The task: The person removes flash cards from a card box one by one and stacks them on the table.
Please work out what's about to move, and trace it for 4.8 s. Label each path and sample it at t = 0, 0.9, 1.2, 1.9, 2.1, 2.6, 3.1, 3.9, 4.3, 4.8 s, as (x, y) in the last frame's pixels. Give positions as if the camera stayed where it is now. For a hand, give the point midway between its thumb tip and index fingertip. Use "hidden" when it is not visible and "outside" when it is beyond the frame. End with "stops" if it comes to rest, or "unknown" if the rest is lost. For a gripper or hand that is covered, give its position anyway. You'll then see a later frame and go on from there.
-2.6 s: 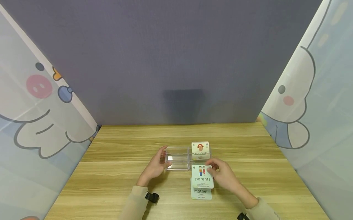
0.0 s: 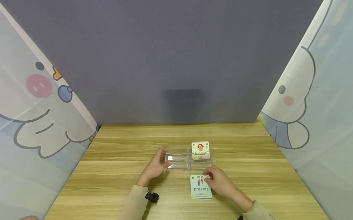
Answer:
right hand: (205, 182) (207, 179) (208, 175) (209, 168) (209, 167) (211, 162) (211, 158) (211, 152) (210, 148) (208, 145)

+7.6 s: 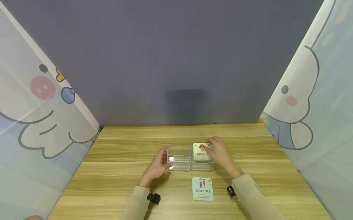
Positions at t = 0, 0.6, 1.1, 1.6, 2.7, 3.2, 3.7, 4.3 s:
pale yellow "tongue" flash card: (202, 152) (202, 151) (203, 148) (203, 147) (203, 146) (202, 144) (203, 145) (203, 148)

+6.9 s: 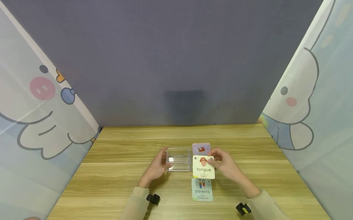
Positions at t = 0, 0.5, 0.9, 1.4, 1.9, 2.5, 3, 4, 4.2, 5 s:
pale yellow "tongue" flash card: (204, 167) (204, 170) (204, 172) (203, 175) (204, 178) (203, 180) (201, 182) (202, 184) (202, 185) (201, 189)
right hand: (209, 163) (208, 166) (207, 168) (207, 171) (207, 174) (205, 176) (203, 178) (205, 181) stops

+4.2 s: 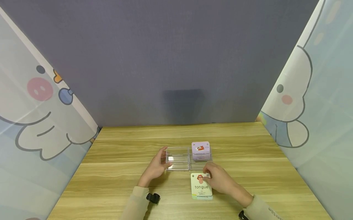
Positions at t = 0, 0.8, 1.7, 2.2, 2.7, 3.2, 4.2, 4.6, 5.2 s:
right hand: (204, 181) (205, 182) (206, 173) (207, 167) (208, 161) (208, 155) (207, 147) stops

